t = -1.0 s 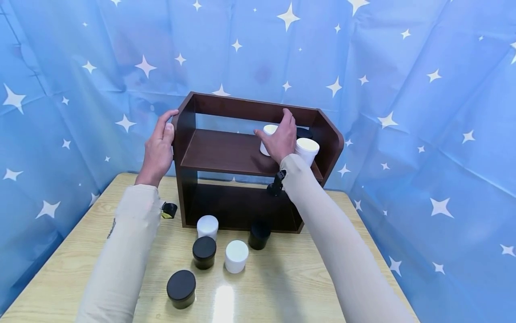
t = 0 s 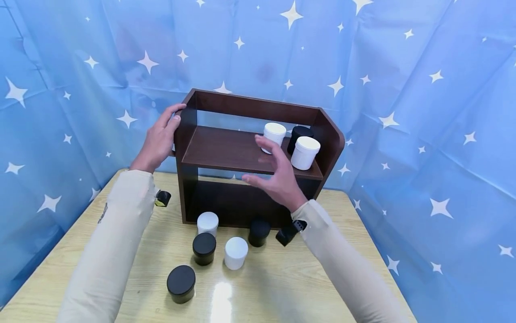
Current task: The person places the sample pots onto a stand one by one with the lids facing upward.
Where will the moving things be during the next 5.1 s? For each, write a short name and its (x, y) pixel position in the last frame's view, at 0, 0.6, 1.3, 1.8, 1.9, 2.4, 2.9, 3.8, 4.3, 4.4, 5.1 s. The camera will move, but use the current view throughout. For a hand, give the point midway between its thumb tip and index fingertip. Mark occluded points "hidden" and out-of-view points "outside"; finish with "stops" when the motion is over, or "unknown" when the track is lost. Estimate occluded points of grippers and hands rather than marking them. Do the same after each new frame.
white sample pot: (235, 253) (235, 253) (235, 253) (235, 253) (235, 253) (237, 253) (236, 253) (235, 251) (237, 248) (237, 247) (241, 232)
right hand: (255, 156) (251, 208) (247, 233) (241, 244) (239, 245) (235, 251) (235, 253) (234, 249) (235, 247) (235, 246) (237, 231)

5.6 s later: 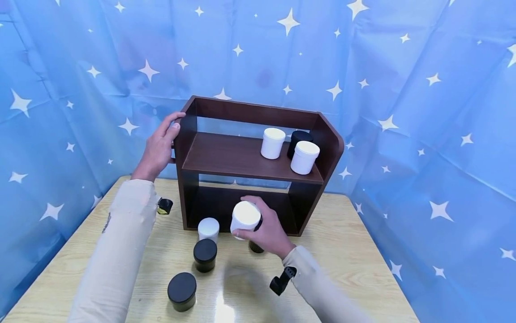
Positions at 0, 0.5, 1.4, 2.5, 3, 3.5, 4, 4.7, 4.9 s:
white sample pot: (245, 220) (255, 198) (271, 159) (273, 158) stops
right hand: (243, 216) (255, 193) (272, 152) (277, 150) (277, 148) (278, 147) stops

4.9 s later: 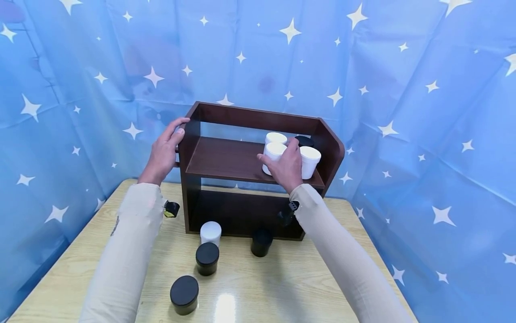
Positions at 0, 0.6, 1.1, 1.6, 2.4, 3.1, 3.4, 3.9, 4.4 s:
right hand: (279, 147) (279, 143) (282, 146) (289, 162) (252, 202) (228, 224) (223, 230) (218, 232) (212, 233)

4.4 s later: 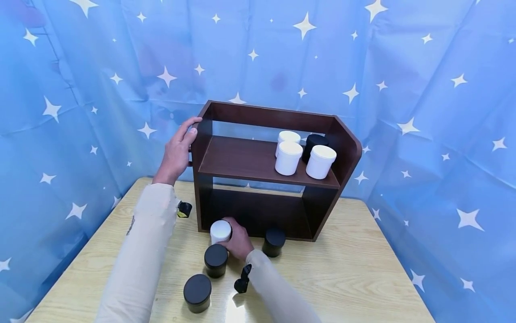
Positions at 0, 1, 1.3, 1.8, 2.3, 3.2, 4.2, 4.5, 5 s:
white sample pot: (220, 233) (226, 223) (228, 219) (228, 206) (234, 175) (235, 152) (227, 141) (222, 139) (221, 138)
right hand: (225, 233) (228, 222) (231, 217) (229, 205) (238, 171) (241, 147) (234, 137) (228, 136) (227, 135)

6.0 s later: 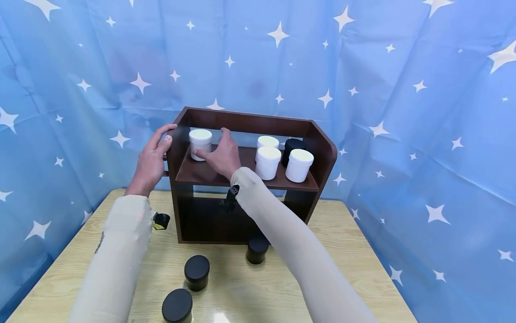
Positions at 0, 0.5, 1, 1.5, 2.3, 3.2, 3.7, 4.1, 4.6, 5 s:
right hand: (214, 139) (212, 150) (214, 166) (216, 194) (208, 242) (200, 269) (197, 273) (197, 271) (200, 269) (201, 268)

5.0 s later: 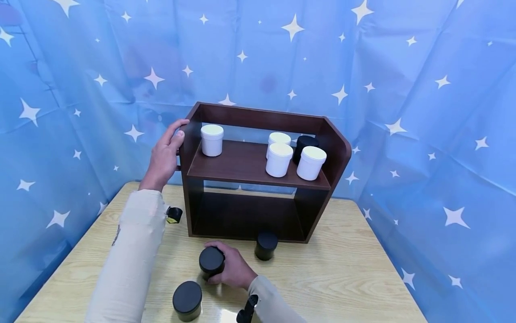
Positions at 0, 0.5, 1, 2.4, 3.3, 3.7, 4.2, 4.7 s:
black sample pot: (211, 263) (215, 257) (217, 250) (228, 229) (235, 206) (236, 202) (237, 189) (238, 177)
right hand: (211, 263) (214, 259) (216, 251) (227, 229) (233, 205) (234, 200) (238, 187) (240, 172)

